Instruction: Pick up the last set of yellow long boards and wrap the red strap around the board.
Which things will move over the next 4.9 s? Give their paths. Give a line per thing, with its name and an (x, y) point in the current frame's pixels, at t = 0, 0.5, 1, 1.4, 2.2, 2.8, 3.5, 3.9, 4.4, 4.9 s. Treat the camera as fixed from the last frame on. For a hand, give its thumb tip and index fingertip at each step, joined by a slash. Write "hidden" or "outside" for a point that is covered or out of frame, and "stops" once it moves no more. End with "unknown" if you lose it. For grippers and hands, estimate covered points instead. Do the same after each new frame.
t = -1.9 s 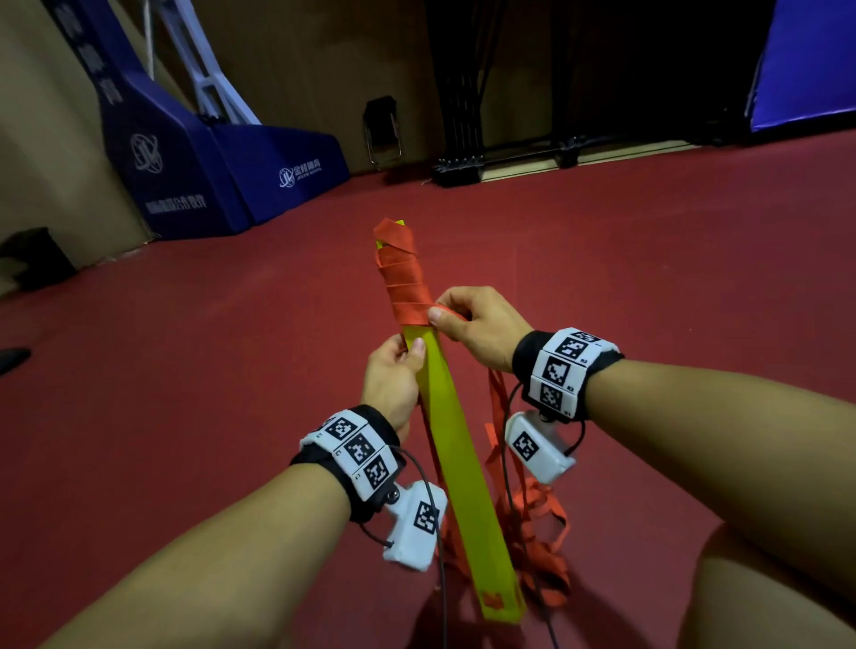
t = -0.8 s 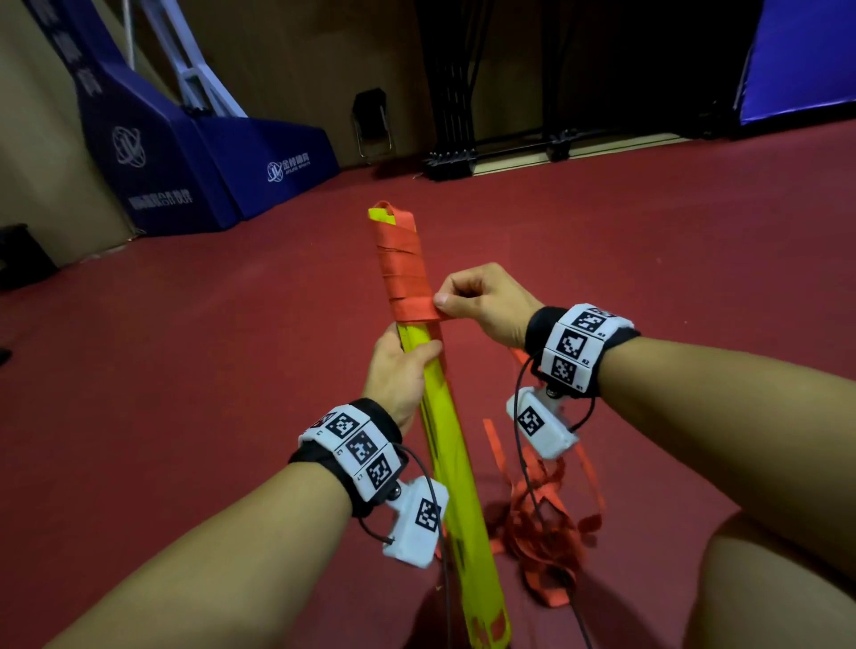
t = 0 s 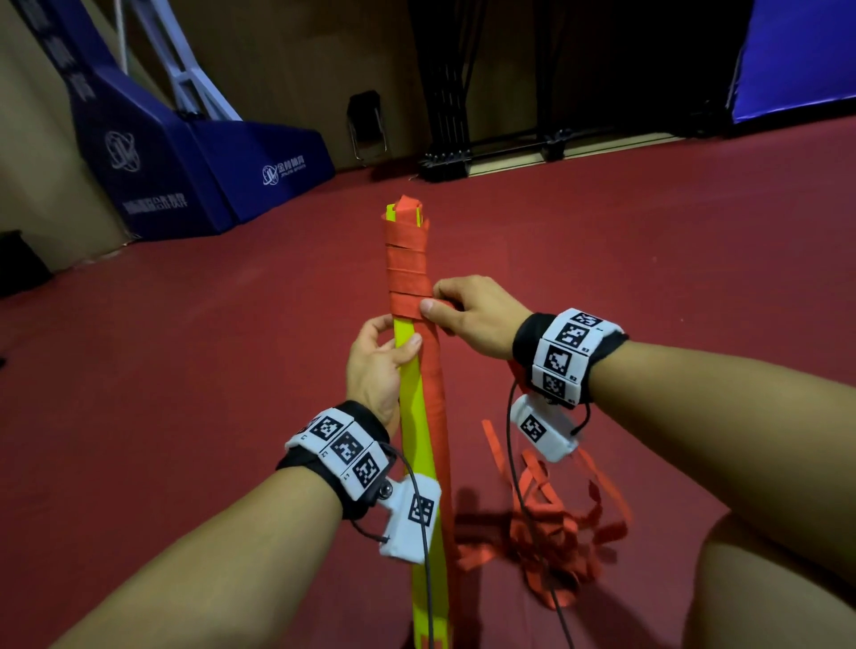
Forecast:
bundle of long yellow boards: (416, 408) (431, 427) (422, 420) (420, 424) (433, 433) (422, 427) (443, 411) (439, 423) (431, 429) (425, 430)
long red strap: (538, 484) (499, 389) (507, 379) (499, 389) (505, 397) (501, 405) (479, 405) (471, 416) (466, 416) (496, 411)
left hand: (418, 340)/(405, 319) (448, 369)/(419, 348) (432, 396)/(429, 365) (428, 405)/(428, 374) (453, 376)/(416, 355) (425, 397)/(445, 370) (433, 360)/(441, 346) (431, 352)/(433, 341) (426, 360)/(431, 345) (420, 357)/(415, 345)
right hand: (420, 303)/(438, 323) (405, 312)/(431, 335) (416, 321)/(423, 327) (410, 328)/(416, 332) (408, 324)/(439, 342) (405, 349)/(421, 346) (408, 330)/(433, 338) (421, 333)/(447, 334) (424, 349)/(464, 370) (432, 338)/(441, 349)

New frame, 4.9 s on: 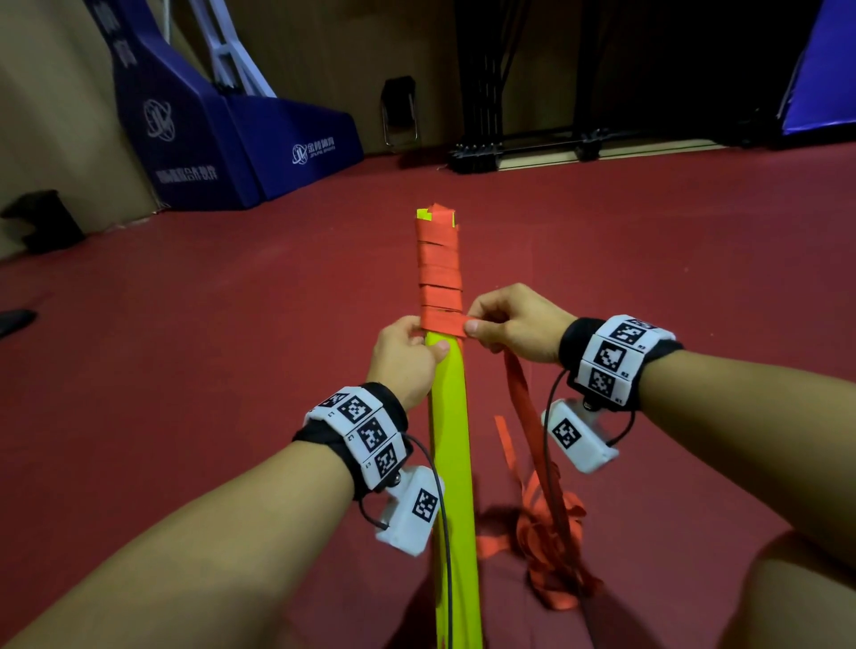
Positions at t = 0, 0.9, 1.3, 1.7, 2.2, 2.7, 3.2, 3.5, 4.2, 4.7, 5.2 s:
bundle of long yellow boards: (449, 418) (458, 394) (464, 403) (458, 391) (455, 397) (440, 397) (445, 396) (444, 398) (443, 404) stops
long red strap: (524, 405) (517, 401) (517, 404) (521, 404) (511, 401) (499, 399) (494, 399) (495, 400) (514, 404) (518, 404) (540, 386)
left hand: (451, 343)/(447, 331) (481, 348)/(469, 316) (457, 335)/(441, 316) (450, 331)/(448, 309) (442, 326)/(447, 308) (435, 321)/(428, 312) (472, 350)/(438, 312) (467, 344)/(461, 316) (447, 337)/(456, 325) (434, 331)/(440, 319) (430, 330)/(444, 318)
right hand: (465, 326)/(474, 338) (454, 328)/(465, 336) (463, 314)/(466, 324) (460, 316)/(472, 331) (465, 319)/(473, 333) (452, 316)/(457, 326) (447, 318)/(455, 323) (451, 318)/(459, 329) (455, 322)/(467, 338) (459, 328)/(469, 348) (458, 325)/(473, 336)

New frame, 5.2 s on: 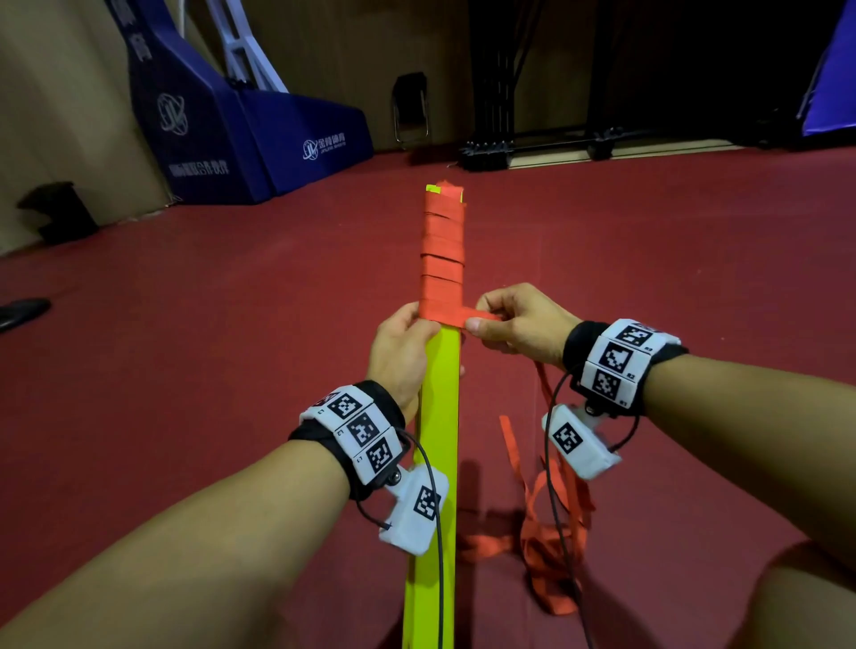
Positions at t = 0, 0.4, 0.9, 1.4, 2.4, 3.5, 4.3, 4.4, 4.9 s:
bundle of long yellow boards: (440, 407) (432, 394) (449, 372) (457, 383) (472, 370) (457, 371) (460, 372) (459, 372) (447, 377)
long red strap: (546, 388) (553, 388) (550, 396) (530, 389) (538, 383) (526, 398) (525, 401) stops
left hand: (435, 329)/(449, 317) (423, 296)/(425, 309) (423, 288)/(442, 300) (478, 330)/(445, 307) (479, 333)/(480, 345) (481, 344)/(480, 334) (464, 342)/(466, 327) (456, 345)/(464, 330) (444, 346)/(446, 313)
right hand: (464, 325)/(478, 336) (457, 323)/(458, 336) (447, 321)/(461, 334) (459, 304)/(461, 305) (471, 285)/(496, 311) (465, 306)/(472, 319) (469, 303)/(484, 326) (468, 305)/(481, 325) (473, 308)/(465, 322)

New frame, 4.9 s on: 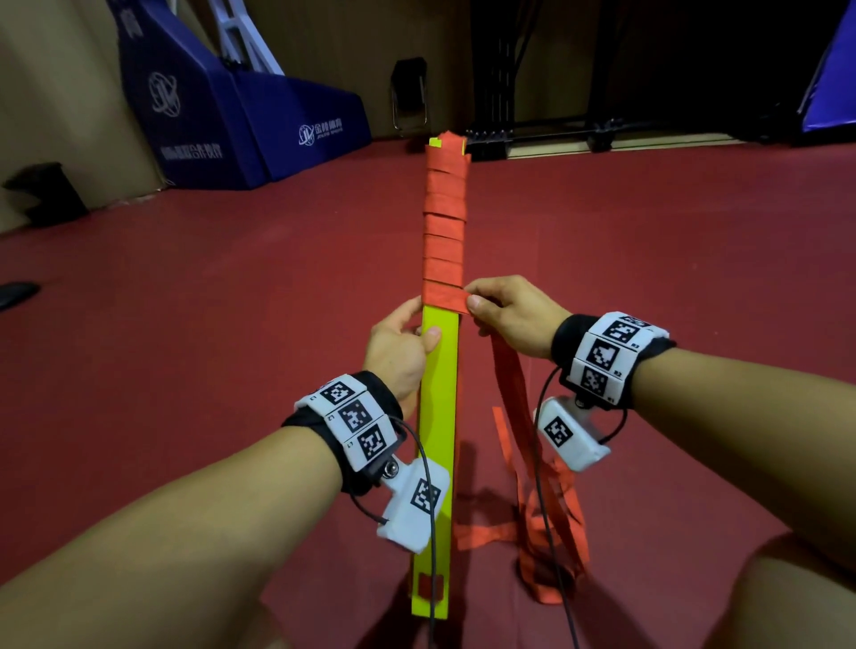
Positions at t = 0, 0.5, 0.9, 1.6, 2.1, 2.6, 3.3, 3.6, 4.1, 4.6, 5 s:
bundle of long yellow boards: (440, 367) (442, 364) (441, 373) (453, 359) (450, 364) (445, 364) (463, 357) (471, 372) (470, 366) (449, 350) (450, 337)
long red strap: (512, 391) (508, 387) (494, 391) (520, 391) (524, 390) (517, 390) (510, 388) (503, 390) (522, 388) stops
left hand: (438, 335)/(441, 302) (435, 330)/(431, 282) (478, 328)/(461, 291) (448, 324)/(443, 299) (446, 329)/(441, 301) (439, 322)/(434, 299) (456, 317)/(460, 295) (470, 320)/(470, 301) (449, 314)/(461, 307) (434, 310)/(435, 292) (428, 303)/(442, 321)
right hand: (468, 298)/(459, 312) (461, 293)/(458, 307) (447, 288)/(456, 303) (452, 297)/(468, 293) (462, 292)/(473, 312) (459, 297)/(470, 313) (448, 292)/(466, 308) (452, 292)/(466, 306) (467, 302)/(479, 312) (459, 298)/(463, 310) (456, 292)/(451, 299)

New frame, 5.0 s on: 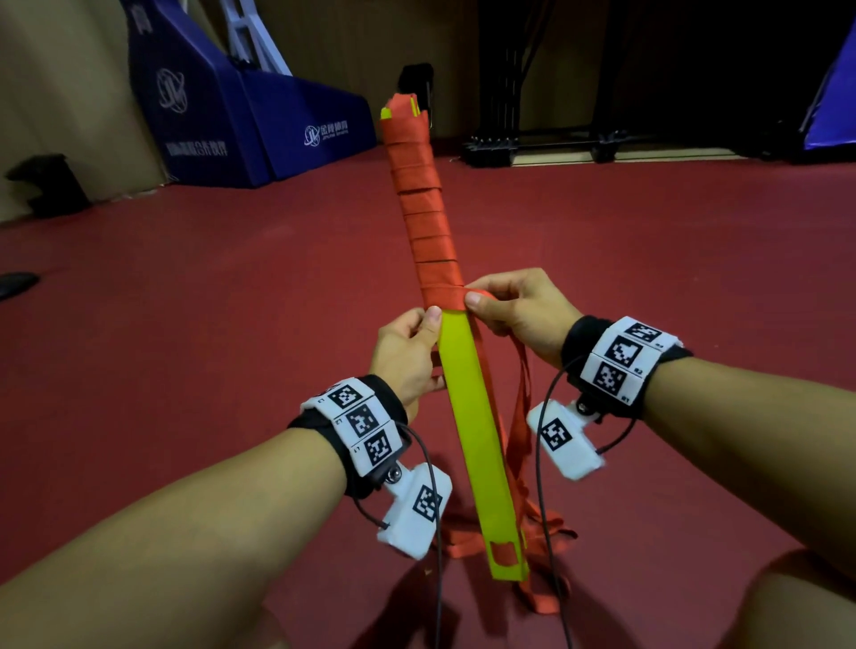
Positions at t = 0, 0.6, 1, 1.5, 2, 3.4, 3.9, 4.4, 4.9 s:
bundle of long yellow boards: (457, 343) (459, 366) (456, 357) (451, 344) (451, 363) (455, 379) (450, 376) (444, 381) (442, 381)
long red strap: (523, 393) (520, 399) (518, 396) (512, 401) (525, 409) (533, 397) (535, 413) (522, 412) (514, 418)
left hand: (436, 308)/(449, 326) (439, 307)/(449, 333) (438, 304)/(447, 332) (483, 347)/(487, 330) (457, 345)/(463, 317) (467, 358)/(461, 339) (450, 347)/(444, 328) (431, 349)/(444, 330) (441, 336)/(447, 328)
right hand: (465, 297)/(460, 305) (467, 298)/(478, 317) (465, 300)/(473, 323) (449, 316)/(465, 324) (463, 307)/(477, 336) (452, 326)/(463, 348) (463, 333)/(470, 344) (462, 329)/(471, 344) (463, 336)/(471, 346)

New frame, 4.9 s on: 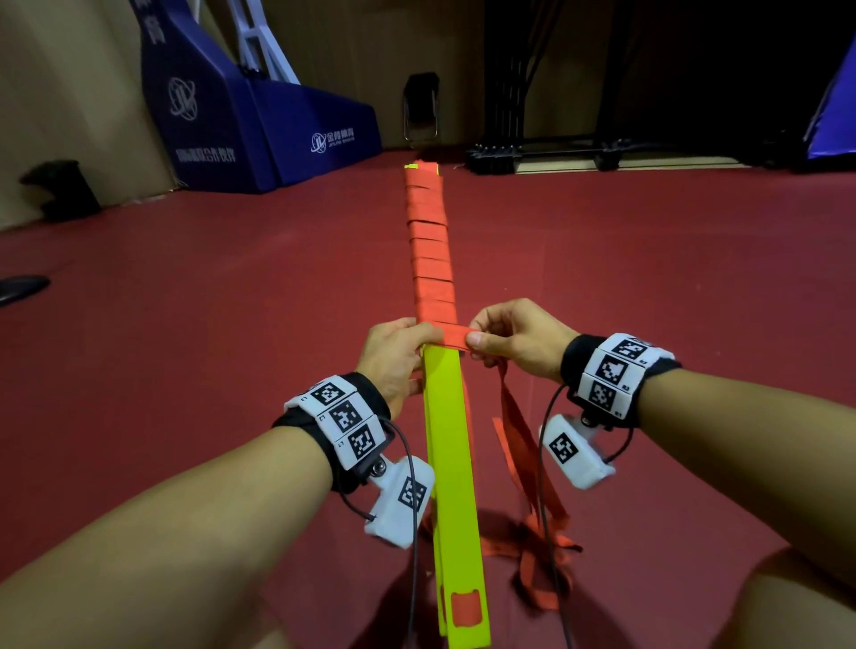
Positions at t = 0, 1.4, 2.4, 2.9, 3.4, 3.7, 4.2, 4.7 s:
long red strap: (514, 418) (507, 417) (507, 417) (514, 421) (512, 420) (509, 420) (499, 419) (496, 424)
right hand: (465, 338)/(472, 347) (450, 340)/(464, 353) (455, 336)/(460, 352) (463, 345)/(475, 363) (461, 347)/(473, 364) (445, 344)/(463, 360) (460, 337)/(462, 348) (457, 351)/(467, 361)

